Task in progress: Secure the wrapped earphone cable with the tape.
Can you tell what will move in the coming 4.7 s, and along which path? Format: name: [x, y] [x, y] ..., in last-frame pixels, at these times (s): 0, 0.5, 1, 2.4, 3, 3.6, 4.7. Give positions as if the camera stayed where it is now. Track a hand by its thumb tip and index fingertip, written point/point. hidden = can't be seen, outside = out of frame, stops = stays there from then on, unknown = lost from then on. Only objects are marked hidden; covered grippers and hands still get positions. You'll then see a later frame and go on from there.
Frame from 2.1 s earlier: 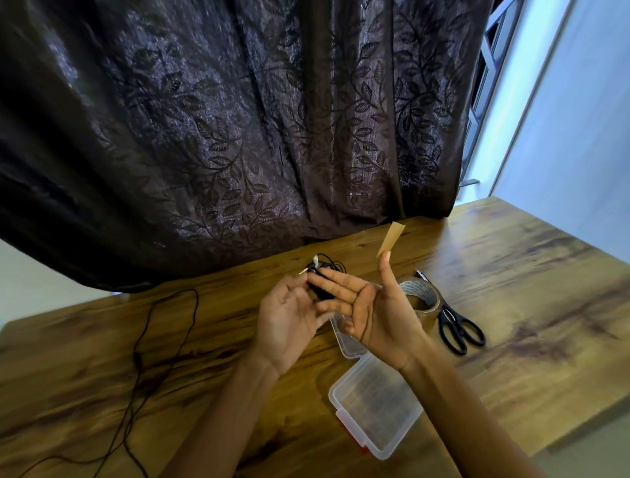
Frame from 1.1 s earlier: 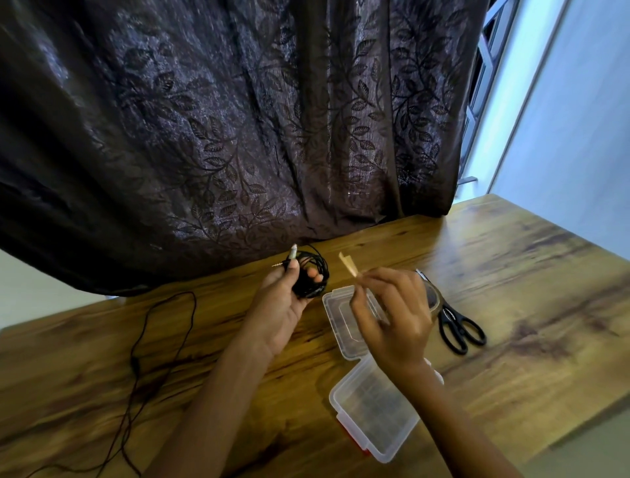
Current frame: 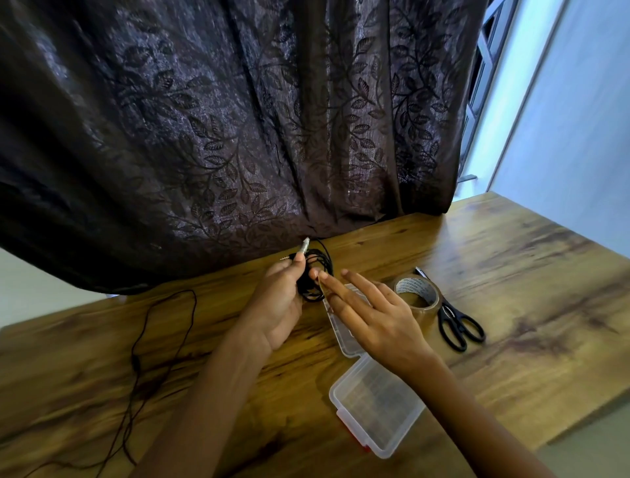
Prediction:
coiled black earphone bundle: [314, 273] [318, 274] [326, 279] [338, 290] [327, 284] stops
small piece of brown tape: [332, 281] [335, 287] [342, 297] stops
left hand: [305, 250]/[323, 261] [307, 250]/[325, 261] [319, 255]/[336, 270] [344, 301]/[339, 289] [348, 291]/[331, 279] [340, 301]/[339, 287] [345, 295]/[333, 281]
right hand: [335, 302]/[328, 291] [344, 278]/[336, 274] [338, 292]/[330, 267] [343, 300]/[363, 275] [348, 302]/[355, 279] [344, 305]/[348, 302] [354, 301]/[334, 300]

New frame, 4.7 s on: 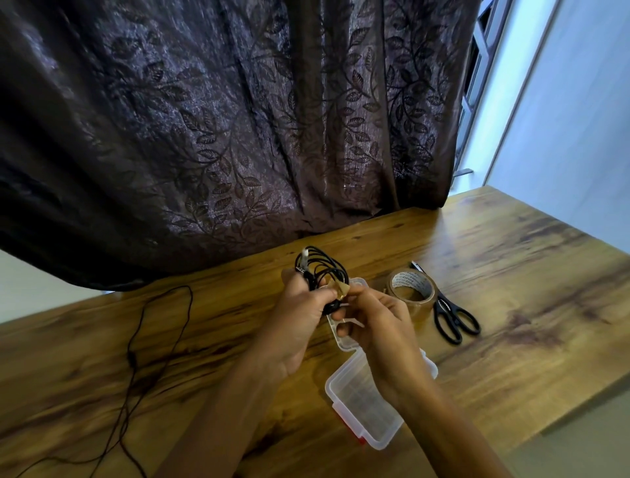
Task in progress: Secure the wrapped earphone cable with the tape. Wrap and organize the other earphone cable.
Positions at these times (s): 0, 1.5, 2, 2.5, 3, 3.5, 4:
coiled black earphone bundle: [324, 277] [328, 290] [325, 293] [312, 302] [293, 342] [292, 361] [288, 363]
small piece of brown tape: [338, 288] [338, 298] [336, 299] [327, 309] hidden hidden hidden
left hand: [340, 287]/[328, 274] [334, 298]/[336, 293] [332, 300]/[347, 293] [318, 307]/[325, 302] [284, 342]/[283, 340] [281, 353]/[276, 365] [253, 357]/[251, 354]
right hand: [348, 293]/[327, 292] [341, 306]/[334, 301] [344, 307]/[338, 304] [332, 315]/[317, 314] [305, 337]/[310, 337] [306, 342]/[311, 344] [291, 346]/[295, 342]

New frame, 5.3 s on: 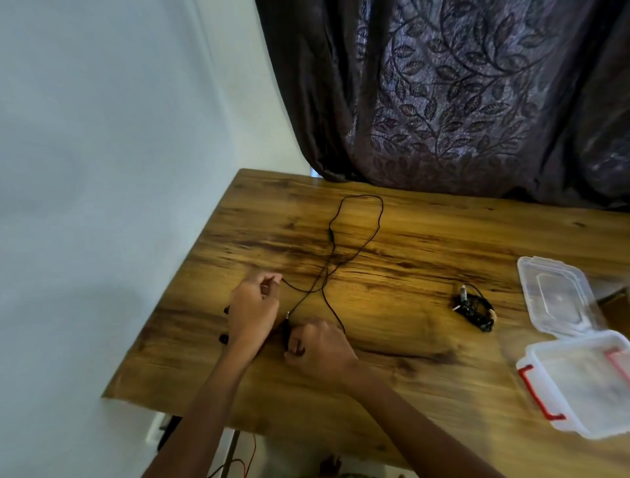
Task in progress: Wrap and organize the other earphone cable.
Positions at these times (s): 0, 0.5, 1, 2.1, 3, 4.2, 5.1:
black wired earphones: [323, 276] [324, 270] [377, 240] outside outside outside [621, 88]
left hand: [276, 277]/[283, 271] [301, 268]/[309, 266] [386, 208]/[391, 226] outside outside outside [595, 78]/outside
right hand: [286, 350]/[290, 346] [304, 330]/[301, 332] [401, 217]/[400, 213] outside outside outside [614, 147]/[601, 147]

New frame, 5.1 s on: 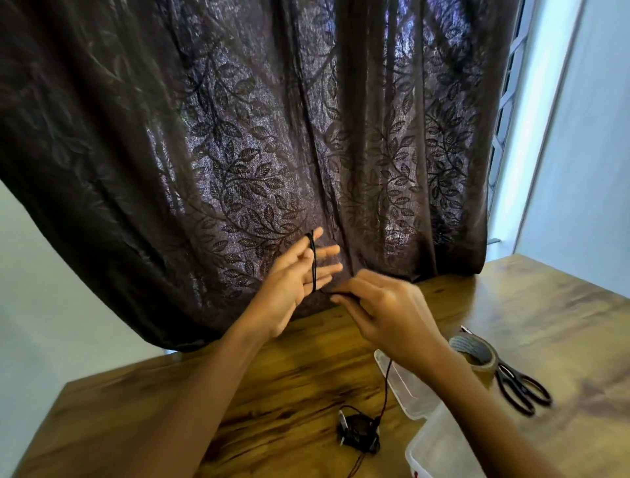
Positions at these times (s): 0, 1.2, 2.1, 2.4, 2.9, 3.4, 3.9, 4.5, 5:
coiled black earphone bundle: [358, 431] [358, 431] [358, 431] [358, 431] [358, 431] [399, 432] [385, 461] stops
black wired earphones: [314, 264] [312, 261] [328, 274] [326, 277] [307, 259] [335, 270] [336, 285] [306, 256] [303, 260]
left hand: [312, 250]/[325, 225] [306, 243]/[313, 218] [328, 251]/[347, 261] [332, 250]/[342, 260] [309, 236]/[320, 229] [339, 274]/[346, 284] [345, 271]/[359, 289] [301, 225]/[321, 216] [310, 258]/[327, 248]
right hand: [334, 295]/[333, 292] [336, 323]/[324, 312] [337, 250]/[332, 248] [346, 250]/[340, 239] [327, 313]/[313, 294] [337, 281]/[340, 275] [340, 266]/[349, 260] [330, 294]/[321, 294] [322, 290]/[313, 284]

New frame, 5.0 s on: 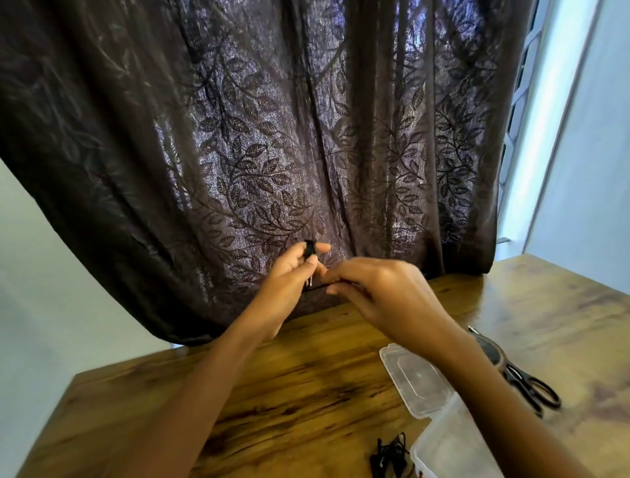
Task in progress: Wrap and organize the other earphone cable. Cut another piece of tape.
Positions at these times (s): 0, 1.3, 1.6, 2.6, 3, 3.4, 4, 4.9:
black wired earphones: [310, 256] [339, 306] [352, 338] [339, 386] [338, 396] stops
roll of brown packing tape: [488, 355] [488, 355] [488, 355] [488, 355] [488, 355] [472, 354] [419, 331] [350, 348]
left hand: [317, 254]/[335, 245] [323, 273]/[340, 286] [328, 317]/[341, 326] [326, 381]/[321, 378] [320, 372]/[322, 373] [322, 354]/[329, 354] [343, 341]/[351, 339] [344, 351]/[336, 328]
right hand: [329, 287]/[320, 281] [349, 301]/[348, 291] [355, 333]/[355, 329] [347, 383]/[352, 384] [359, 363]/[360, 367] [446, 361]/[459, 350] [420, 336]/[416, 326] [356, 340]/[351, 330]

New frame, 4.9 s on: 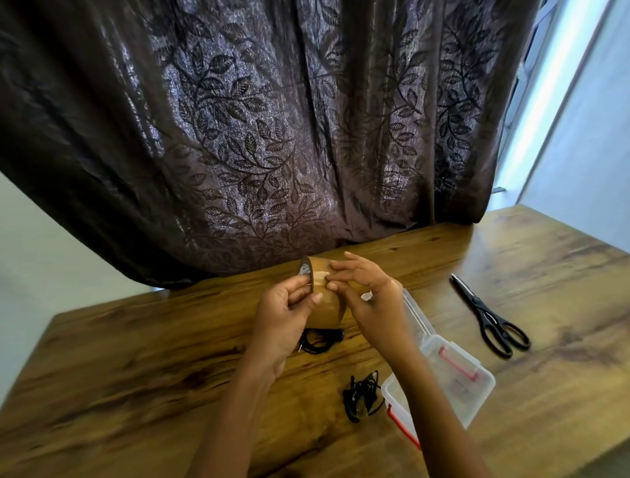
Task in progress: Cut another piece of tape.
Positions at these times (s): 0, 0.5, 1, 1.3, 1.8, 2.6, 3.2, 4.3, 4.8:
roll of brown packing tape: [323, 292] [326, 307] [331, 330] [334, 346] [330, 344] [327, 337] [326, 339] [279, 320] [274, 331]
black scissors: [490, 319] [490, 319] [490, 319] [490, 319] [490, 319] [488, 319] [471, 299] [376, 310] [353, 304]
left hand: [319, 295]/[313, 272] [319, 312]/[318, 283] [328, 303]/[318, 275] [328, 287]/[332, 284] [333, 287]/[338, 284] [321, 277]/[323, 275] [320, 277]/[323, 272] [279, 248]/[283, 246] [277, 256]/[282, 255]
right hand: [332, 285]/[327, 274] [344, 270]/[339, 277] [331, 276]/[330, 281] [333, 281]/[332, 286] [336, 276]/[339, 288] [499, 344]/[510, 347] [471, 299]/[459, 303] [390, 350]/[383, 308] [369, 342]/[359, 291]

